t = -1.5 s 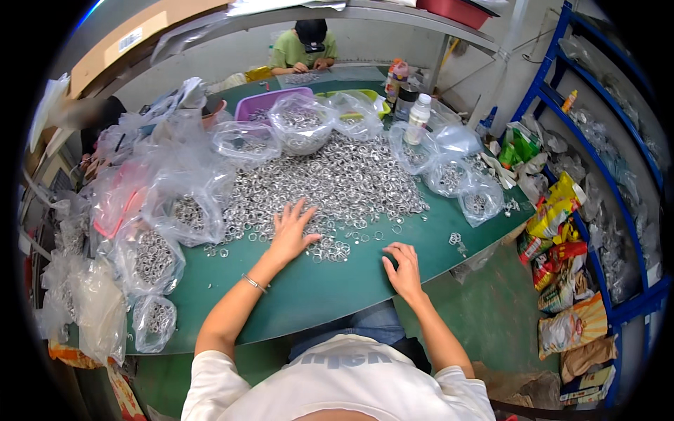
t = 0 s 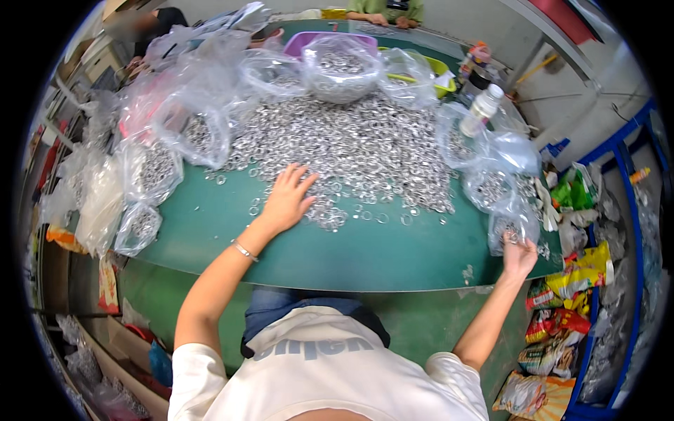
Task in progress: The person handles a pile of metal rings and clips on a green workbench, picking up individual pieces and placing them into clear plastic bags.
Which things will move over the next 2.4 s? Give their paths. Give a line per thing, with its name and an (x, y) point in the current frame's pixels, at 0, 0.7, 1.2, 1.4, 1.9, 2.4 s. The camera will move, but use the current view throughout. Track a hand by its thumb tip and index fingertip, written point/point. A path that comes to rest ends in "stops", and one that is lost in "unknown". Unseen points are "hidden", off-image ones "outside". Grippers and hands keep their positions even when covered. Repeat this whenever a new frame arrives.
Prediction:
small bunch of metal rings: (327, 214) (327, 214) (280, 218) (270, 219) (246, 222) (241, 221)
left hand: (312, 198)/(316, 175) (297, 185)/(304, 163) (281, 244)/(290, 221) (300, 230)/(302, 192) (255, 207)/(257, 195) (243, 183)/(244, 161)
right hand: (524, 239)/(522, 230) (303, 200)/(315, 168) (345, 237)/(343, 216) (324, 216)/(331, 186) (356, 214)/(354, 199) (316, 207)/(315, 201)

